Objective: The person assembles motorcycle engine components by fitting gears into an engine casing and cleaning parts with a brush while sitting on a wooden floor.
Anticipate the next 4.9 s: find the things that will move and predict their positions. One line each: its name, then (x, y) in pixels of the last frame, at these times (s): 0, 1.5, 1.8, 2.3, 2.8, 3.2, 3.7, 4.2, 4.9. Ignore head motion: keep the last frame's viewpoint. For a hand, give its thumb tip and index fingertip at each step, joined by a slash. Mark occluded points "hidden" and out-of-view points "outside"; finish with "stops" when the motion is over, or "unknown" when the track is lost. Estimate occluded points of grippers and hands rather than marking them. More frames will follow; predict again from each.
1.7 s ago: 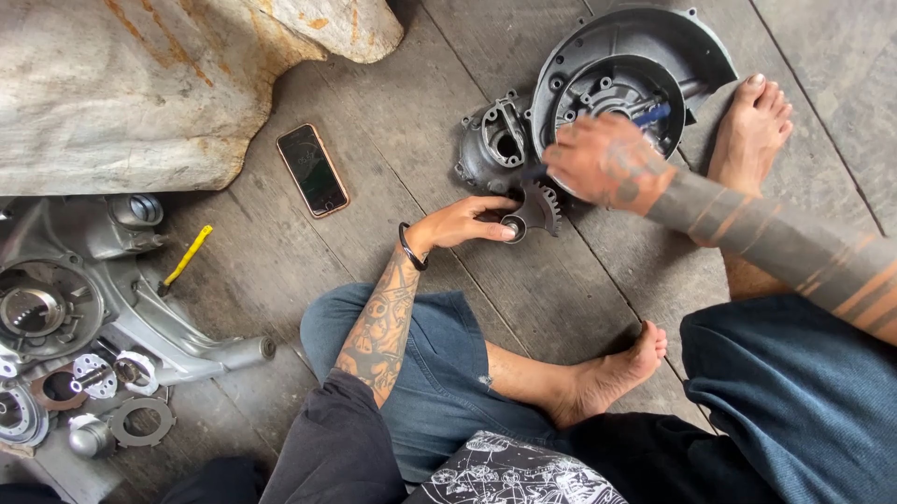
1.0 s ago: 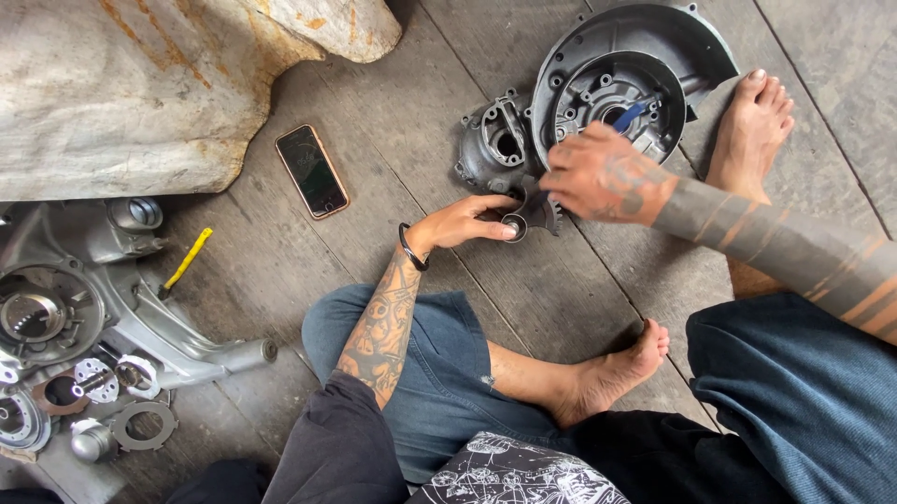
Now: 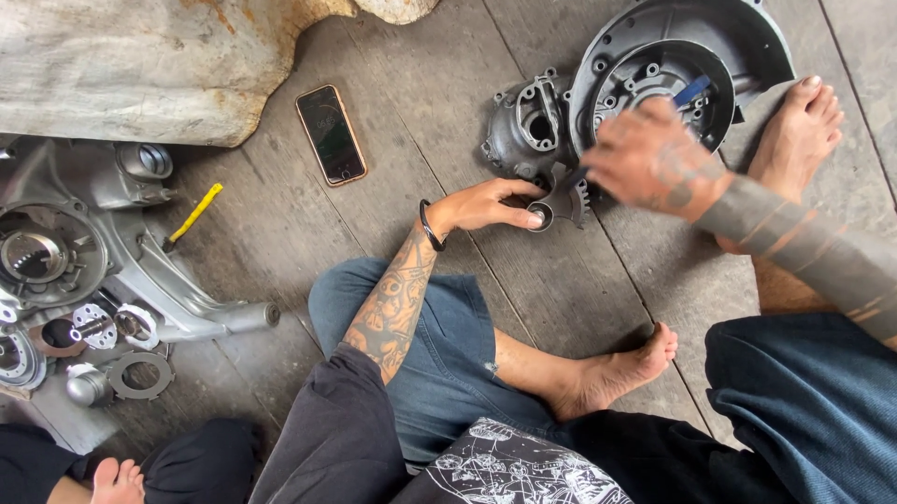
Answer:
blue-handled wire brush: (638, 133) (647, 144) (628, 163) (645, 149) (649, 141) (622, 167) (627, 175) (637, 161) (649, 127)
right hand: (586, 168)/(599, 162) (594, 194)/(607, 187) (589, 203)/(596, 193) (599, 193)/(610, 184) (601, 184)/(608, 174) (583, 207)/(586, 198) (591, 212)/(599, 204) (587, 199)/(595, 193) (593, 156)/(605, 145)

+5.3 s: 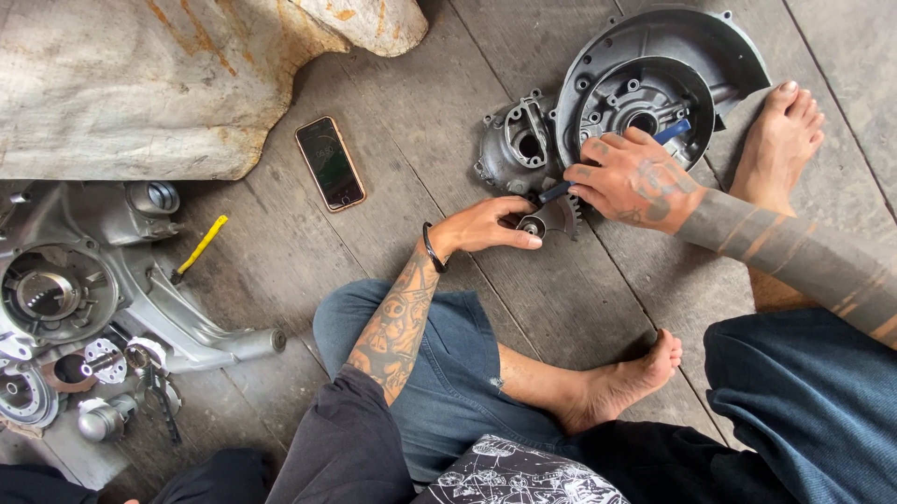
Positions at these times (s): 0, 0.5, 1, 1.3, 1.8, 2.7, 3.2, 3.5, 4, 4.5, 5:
blue-handled wire brush: (614, 161) (606, 168) (607, 168) (604, 168) (616, 170) (614, 177) (631, 161) (632, 162) (637, 153) (630, 164) (620, 174)
right hand: (568, 188)/(581, 180) (562, 197)/(573, 188) (564, 198)/(575, 191) (561, 195)/(569, 189) (565, 200)/(571, 192) (575, 212)/(580, 197) (584, 199)/(591, 184) (583, 196)/(587, 186) (594, 185)/(598, 167) (585, 198)/(588, 186) (582, 207)/(589, 197)

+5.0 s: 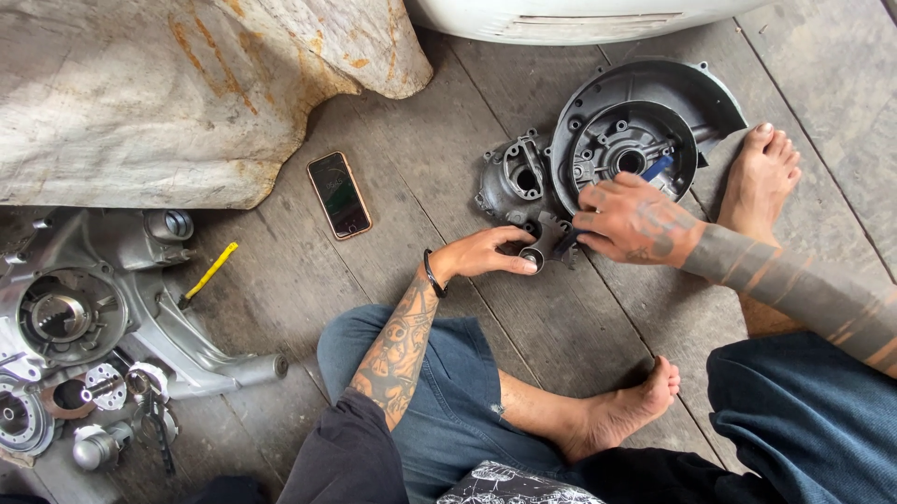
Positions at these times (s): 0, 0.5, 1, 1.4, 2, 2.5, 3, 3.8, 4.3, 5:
blue-handled wire brush: (614, 206) (626, 185) (619, 193) (621, 187) (624, 178) (607, 201) (622, 187) (663, 307) (652, 244) (643, 193)
right hand: (579, 237)/(585, 228) (583, 215)/(588, 206) (572, 228)/(581, 216) (577, 218)/(584, 207) (579, 211)/(585, 199) (570, 227)/(575, 219) (577, 220)/(585, 208) (570, 324)/(597, 328) unknown

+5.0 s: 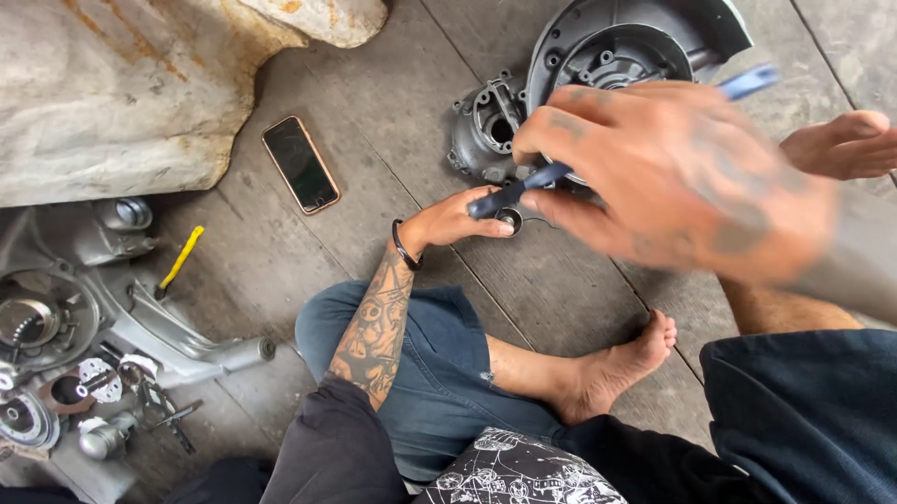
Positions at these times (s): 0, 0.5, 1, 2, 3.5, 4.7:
blue-handled wire brush: (617, 144) (599, 158) (603, 152) (748, 150) (609, 264) (619, 284)
metal sector gear: (521, 217) (525, 207) (521, 205) (531, 232) (542, 228) (535, 268)
left hand: (506, 230)/(508, 209) (503, 238)/(511, 205) (507, 237)/(515, 208) (515, 261)/(517, 218) (534, 244)/(532, 212) (511, 271)/(512, 267)
right hand: (600, 167)/(604, 146) (554, 195)/(557, 181) (556, 190)/(559, 182) (647, 199)/(640, 154) (580, 259)/(582, 247) (577, 281)/(581, 279)

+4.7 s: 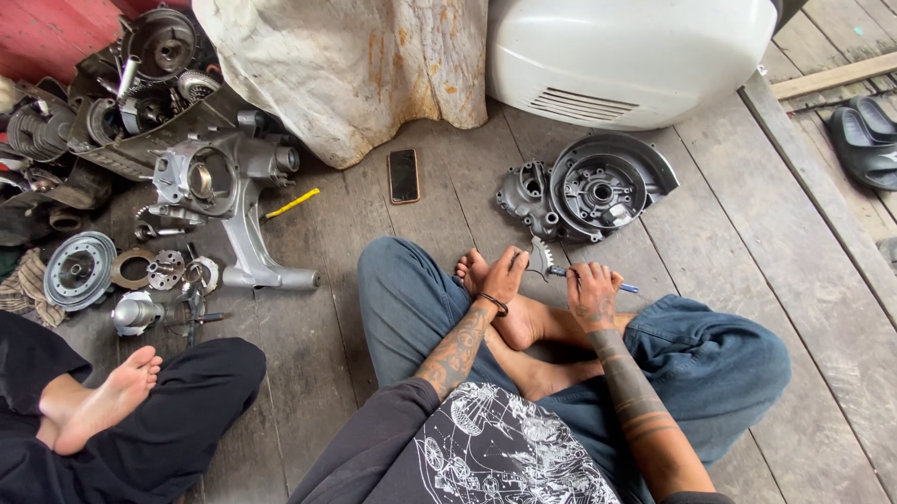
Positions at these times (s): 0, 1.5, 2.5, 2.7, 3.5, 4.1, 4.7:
metal sector gear: (540, 259) (545, 269) (544, 271) (546, 273) stops
left hand: (524, 252)/(524, 259) (540, 261)/(533, 264) (539, 262)/(533, 265) stops

